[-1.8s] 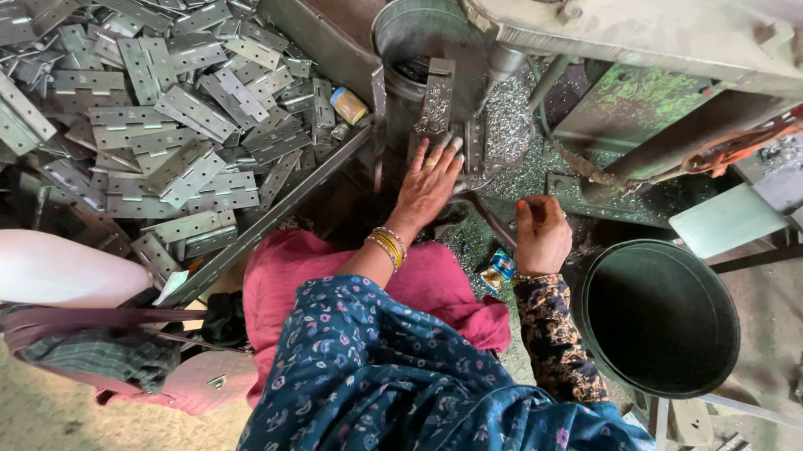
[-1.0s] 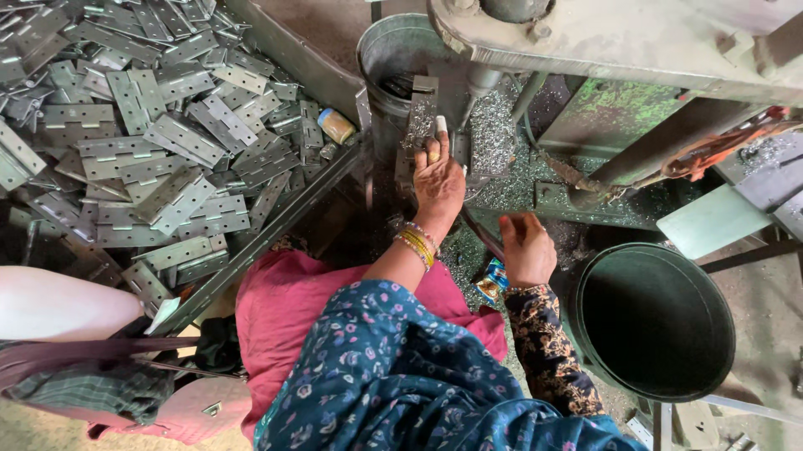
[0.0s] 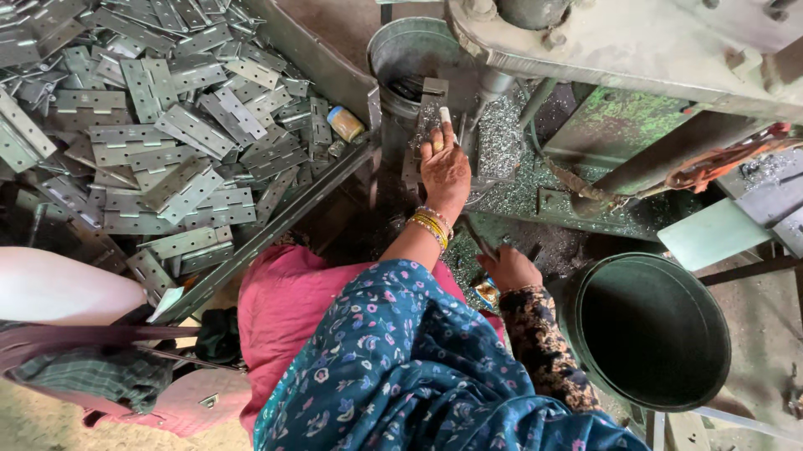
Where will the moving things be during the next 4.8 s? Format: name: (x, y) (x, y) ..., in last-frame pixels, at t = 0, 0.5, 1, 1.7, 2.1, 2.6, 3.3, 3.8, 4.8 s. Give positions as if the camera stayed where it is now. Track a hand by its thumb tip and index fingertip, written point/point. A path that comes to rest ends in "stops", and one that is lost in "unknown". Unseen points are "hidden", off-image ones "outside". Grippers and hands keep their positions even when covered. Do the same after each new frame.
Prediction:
bent metal lever handle: (478, 238) (475, 254) (479, 252) (482, 239) (494, 231) (476, 212) (487, 222) (510, 209) (479, 224)
folded steel hinge: (459, 129) (462, 119) (464, 106) hidden hidden hidden hidden hidden hidden
folded steel hinge: hidden hidden hidden hidden hidden hidden (279, 128) (446, 229) (458, 115)
left hand: (458, 161)/(451, 157) (458, 146)/(452, 141) (461, 134)/(454, 129) (398, 158)/(392, 141) (322, 118)/(313, 114) (288, 127)/(281, 117) (288, 132)/(277, 123) (446, 237)/(443, 222) (462, 170)/(451, 159)
right hand: (476, 267)/(495, 271) (474, 269)/(489, 270) (478, 271)/(491, 274) (497, 250)/(512, 249) (523, 214)/(530, 220) (484, 210)/(492, 210) (505, 231)/(521, 220) (444, 259)/(454, 225) (485, 241)/(503, 239)

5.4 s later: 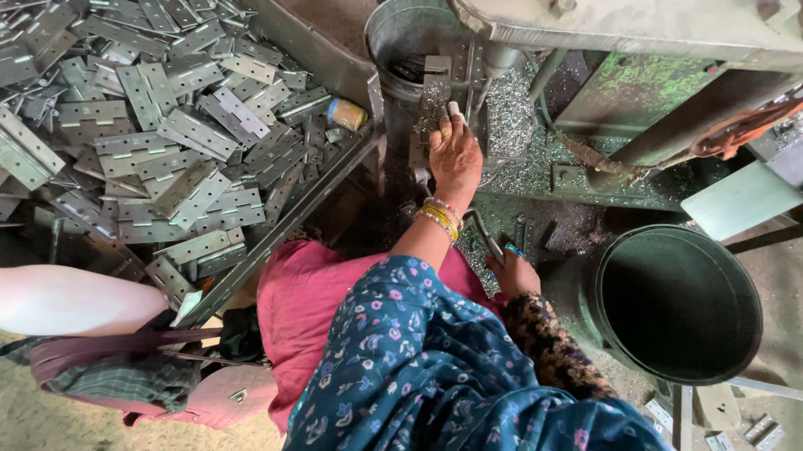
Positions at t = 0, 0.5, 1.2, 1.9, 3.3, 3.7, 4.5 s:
bent metal lever handle: (487, 237) (485, 234) (494, 215) (487, 214) (488, 228) (491, 229) (502, 211)
folded steel hinge: (467, 85) (465, 100) (471, 149) (468, 133) (468, 96) (469, 87) hidden
left hand: (468, 141)/(459, 120) (463, 132)/(457, 114) (459, 170)/(459, 153) (466, 166)/(454, 155) (462, 128)/(454, 124) (466, 122)/(458, 120) (332, 136)/(320, 124)
right hand: (487, 252)/(502, 256) (487, 254)/(502, 257) (519, 201)/(527, 203) (503, 212)/(510, 209) (490, 249)/(509, 254) (498, 250)/(511, 253) (514, 225)/(524, 222)

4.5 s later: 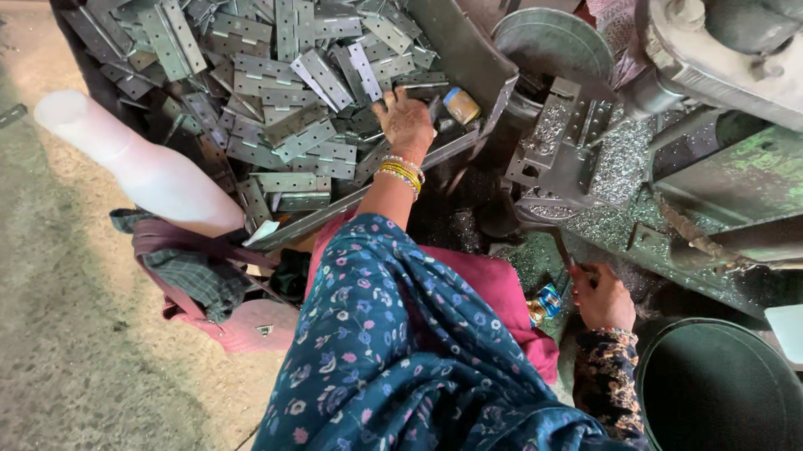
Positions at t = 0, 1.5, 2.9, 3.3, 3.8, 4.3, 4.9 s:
bent metal lever handle: (563, 251) (552, 252) (539, 264) (539, 266) (540, 262) (548, 259) (550, 250)
folded steel hinge: (420, 110) (571, 129) (588, 101) (584, 106) (578, 115) (581, 121) (570, 137)
left hand: (426, 122)/(417, 107) (556, 199)/(546, 175) (556, 168)/(554, 152) (562, 154)/(559, 141) (566, 143)/(567, 124) (566, 149)/(566, 131) (576, 176)/(565, 169)
right hand: (573, 268)/(582, 269) (550, 271)/(567, 272) (536, 281)/(548, 291) (534, 286)/(545, 289) (538, 284)/(547, 289) (546, 281)/(561, 288) (553, 265)/(564, 266)

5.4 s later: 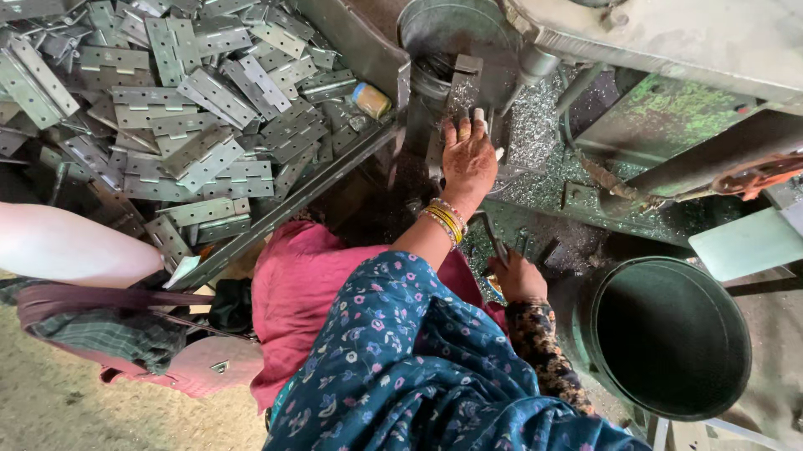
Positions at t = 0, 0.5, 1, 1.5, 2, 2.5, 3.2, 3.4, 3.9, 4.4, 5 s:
bent metal lever handle: (492, 236) (497, 235) (497, 233) (502, 225) (496, 235) (494, 239) (505, 226) (507, 220) (501, 223) stops
folded steel hinge: (491, 128) (492, 126) (492, 119) (494, 105) (492, 102) (493, 98) hidden hidden hidden hidden hidden
folded steel hinge: hidden hidden hidden hidden hidden hidden hidden (290, 127) (335, 113) (491, 103) (496, 86)
left hand: (491, 150)/(481, 131) (491, 151)/(482, 132) (484, 149)/(478, 137) (487, 132)/(483, 126) (486, 131)/(479, 121) (485, 130)/(480, 115) (426, 135)/(426, 111) (323, 134)/(300, 118) (325, 118)/(329, 113) (488, 179)/(475, 163) (486, 148)/(480, 140)
right hand: (491, 252)/(505, 255) (499, 251)/(513, 258) (492, 255)/(505, 261) (497, 254)/(510, 260) (495, 253)/(508, 259) (489, 260)/(504, 264) (515, 251)/(530, 247) (527, 229)/(537, 232) (506, 241)/(521, 232) (502, 244)/(512, 238) (494, 256)/(505, 262)

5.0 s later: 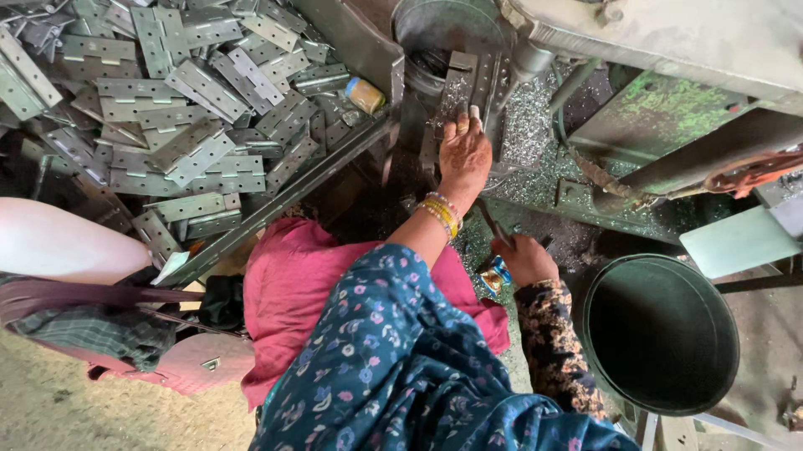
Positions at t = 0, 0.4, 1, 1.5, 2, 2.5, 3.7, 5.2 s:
bent metal lever handle: (492, 223) (494, 223) (487, 236) (488, 237) (500, 230) (490, 221) (495, 227) (471, 218)
folded steel hinge: (491, 83) (491, 74) (494, 89) (495, 86) (495, 105) (485, 125) (489, 100) hidden
shiny folded steel hinge: (258, 76) (258, 76) (258, 76) (258, 76) (258, 76) (258, 76) (258, 76) (281, 106)
left hand: (480, 145)/(475, 136) (483, 130)/(477, 122) (485, 118)/(480, 99) (489, 112)/(486, 93) (506, 128)/(510, 116) (482, 152)/(471, 131) (481, 132)/(474, 106) (277, 116)/(273, 110)
right hand: (488, 253)/(499, 259) (487, 257)/(498, 260) (488, 256)/(499, 260) (481, 259)/(485, 262) (525, 215)/(531, 214) (495, 236)/(507, 235) (487, 253)/(500, 259) (473, 234)/(486, 233)

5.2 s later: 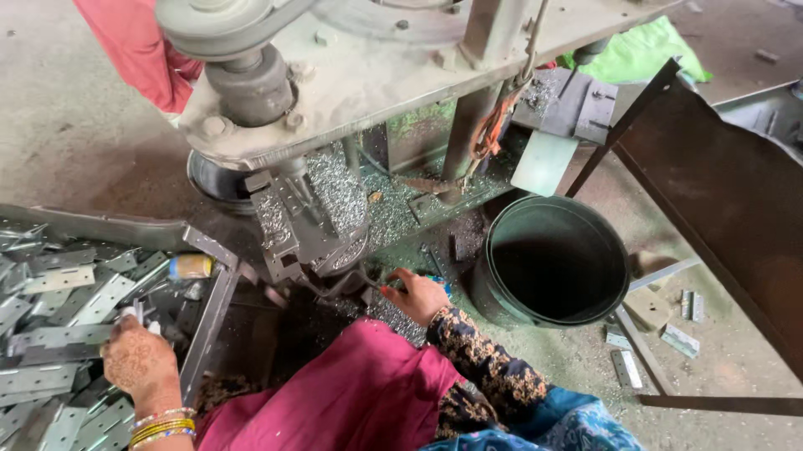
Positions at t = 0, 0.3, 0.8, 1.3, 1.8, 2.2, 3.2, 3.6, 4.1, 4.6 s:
bent metal lever handle: (371, 279) (374, 280) (392, 272) (399, 281) (400, 282) (399, 278) (401, 273) (400, 277) (400, 281) (390, 272)
shiny folded steel hinge: (138, 316) (198, 266) (298, 195) (301, 180) (297, 179) (289, 167) (290, 168) (306, 177) (305, 178) (311, 210)
left hand: (142, 325)/(133, 324) (190, 282)/(179, 273) (344, 241)/(322, 231) (344, 223)/(322, 215) (339, 229)/(318, 217) (327, 216)/(315, 204) (326, 212)/(313, 201) (321, 201)/(308, 188) (315, 196)/(304, 186) (340, 233)/(339, 221)
right hand: (382, 291)/(393, 280) (387, 289)/(391, 276) (391, 287)/(403, 272) (404, 292)/(417, 281) (405, 295)/(421, 290) (408, 290)/(425, 284) (412, 294)/(427, 289) (409, 292)/(426, 285) (407, 297)/(423, 294) (397, 258)/(402, 250)

